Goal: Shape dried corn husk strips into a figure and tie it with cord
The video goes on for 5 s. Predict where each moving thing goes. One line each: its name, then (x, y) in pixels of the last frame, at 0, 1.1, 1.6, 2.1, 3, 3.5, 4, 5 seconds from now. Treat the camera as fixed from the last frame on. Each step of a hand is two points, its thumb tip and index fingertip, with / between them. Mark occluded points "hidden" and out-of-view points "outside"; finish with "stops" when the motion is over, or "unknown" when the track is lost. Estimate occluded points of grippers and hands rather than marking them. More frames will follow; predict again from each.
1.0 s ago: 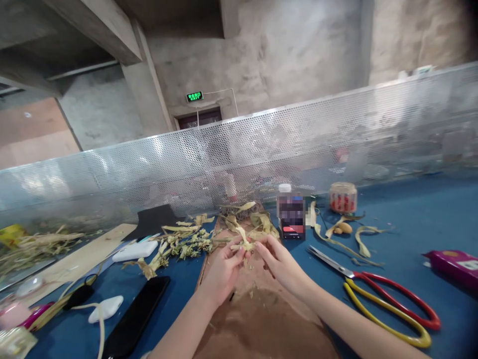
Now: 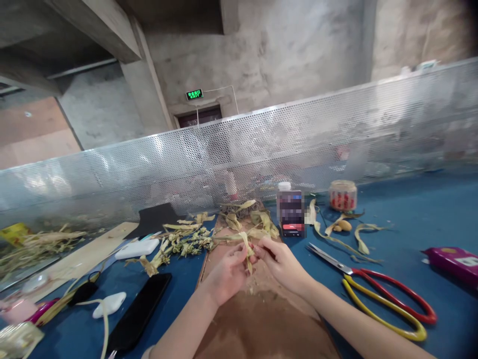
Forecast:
small knotted corn husk figure: (246, 245) (247, 248) (247, 250) (263, 244) (296, 239) (305, 243) (246, 253) (246, 259)
left hand: (247, 248)/(251, 248) (242, 246)/(245, 259) (240, 245)/(241, 259) (257, 239)/(258, 238) (294, 241)/(291, 240) (300, 243)/(298, 243) (241, 243)/(245, 248) (242, 246)/(243, 253)
right hand: (258, 248)/(260, 262) (259, 248)/(267, 261) (254, 257)/(257, 269) outside outside outside (237, 257)/(237, 250) (254, 267)/(255, 273)

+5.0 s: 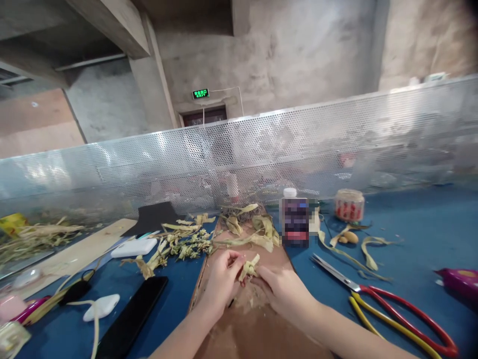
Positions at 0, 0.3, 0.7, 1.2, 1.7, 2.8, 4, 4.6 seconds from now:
small knotted corn husk figure: (249, 268) (247, 273) (248, 275) (251, 282) (260, 272) (262, 272) (249, 271) (248, 273)
left hand: (246, 254)/(245, 261) (242, 256)/(241, 261) (243, 258)/(242, 262) (245, 263)/(239, 245) (253, 265)/(251, 279) (255, 279)/(246, 285) (245, 255)/(251, 266) (242, 258)/(246, 271)
right hand: (257, 278)/(257, 284) (253, 287)/(257, 292) (248, 289)/(255, 273) (247, 286)/(247, 285) (255, 278)/(259, 278) (257, 274)/(258, 278) (250, 278)/(259, 295) (253, 289)/(267, 302)

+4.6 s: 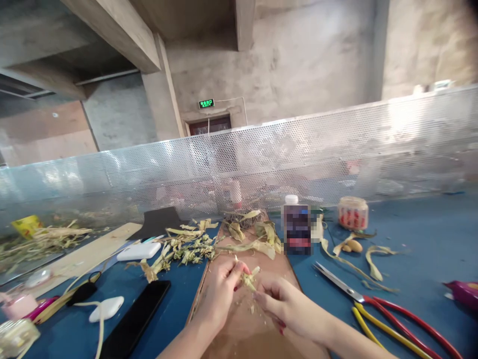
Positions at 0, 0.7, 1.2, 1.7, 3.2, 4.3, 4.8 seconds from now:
small knotted corn husk figure: (249, 279) (255, 282) (253, 272) (255, 278) (259, 278) (260, 284) (255, 278)
left hand: (243, 264)/(247, 278) (252, 270)/(252, 285) (259, 272)/(256, 270) (259, 276)/(263, 278) (257, 268)/(261, 287) (255, 271)/(263, 276) (251, 268)/(259, 271)
right hand: (253, 295)/(267, 309) (258, 273)/(261, 290) (261, 267)/(250, 274) (262, 270)/(250, 269) (264, 270)/(268, 286) (256, 287)/(260, 289) (256, 287)/(257, 283)

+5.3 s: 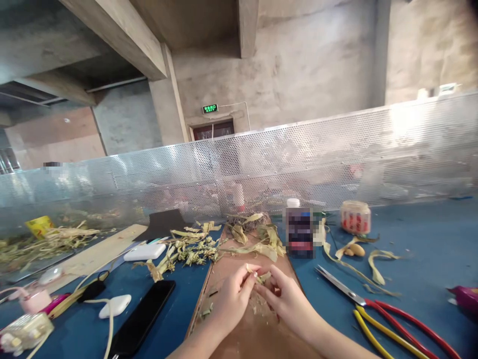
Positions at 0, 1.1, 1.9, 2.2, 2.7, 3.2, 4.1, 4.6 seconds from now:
left hand: (257, 275)/(263, 272) (261, 281)/(259, 277) (263, 290)/(261, 288) (265, 294)/(260, 291) (265, 297)/(261, 293) (266, 293)/(264, 287) (261, 280)/(262, 277) (258, 279)/(258, 275)
right hand: (257, 285)/(262, 285) (267, 286)/(258, 253) (266, 273)/(277, 291) (266, 276)/(279, 293) (267, 277)/(280, 296) (268, 271)/(282, 291) (262, 278)/(257, 268) (262, 288)/(258, 281)

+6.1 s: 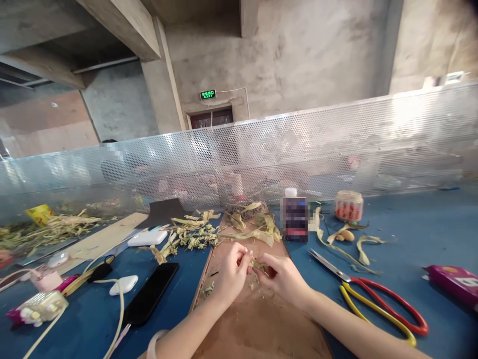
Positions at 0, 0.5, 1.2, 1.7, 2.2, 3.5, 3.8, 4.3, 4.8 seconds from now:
small knotted corn husk figure: (257, 265) (256, 261) (261, 254) (259, 256) (262, 252) (274, 253) stops
left hand: (253, 251)/(249, 260) (246, 250)/(249, 260) (256, 263)/(256, 259) (249, 253)/(250, 265) (257, 265)/(258, 264) (261, 261)/(257, 259) (261, 261)/(255, 257) (263, 262)/(255, 255) (263, 266)/(254, 259)
right hand: (256, 270)/(257, 274) (261, 258)/(263, 266) (268, 251)/(263, 254) (267, 252)/(261, 249) (270, 248)/(264, 243) (262, 261)/(263, 273) (261, 262)/(262, 270) (261, 261)/(267, 276) (263, 262)/(270, 274)

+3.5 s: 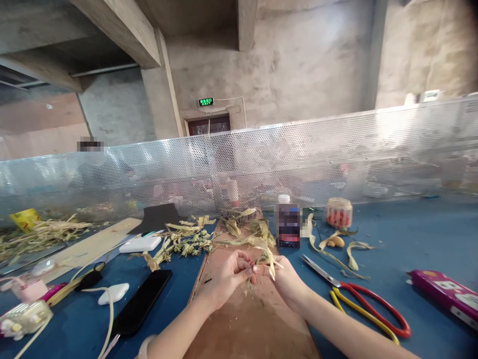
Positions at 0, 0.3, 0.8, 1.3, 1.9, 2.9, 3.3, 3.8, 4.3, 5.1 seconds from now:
small knotted corn husk figure: (267, 259) (266, 259) (266, 257) (267, 258) (261, 251) (261, 248) (264, 248) (260, 249) (254, 243) (258, 242)
left hand: (255, 267)/(251, 265) (254, 267)/(249, 263) (256, 268)/(249, 261) (256, 272)/(247, 265) (254, 270)/(248, 254) (252, 268)/(243, 256) (257, 271)/(249, 261) (253, 269)/(246, 255) (248, 263)/(242, 247) (258, 243)/(260, 243)
right hand: (256, 266)/(256, 279) (255, 268)/(255, 276) (255, 267)/(260, 282) (256, 267)/(263, 279) (254, 266)/(262, 280) (252, 264)/(257, 278) (258, 259)/(267, 274) (255, 260)/(258, 271) (269, 243)/(263, 251) (264, 249)/(262, 248)

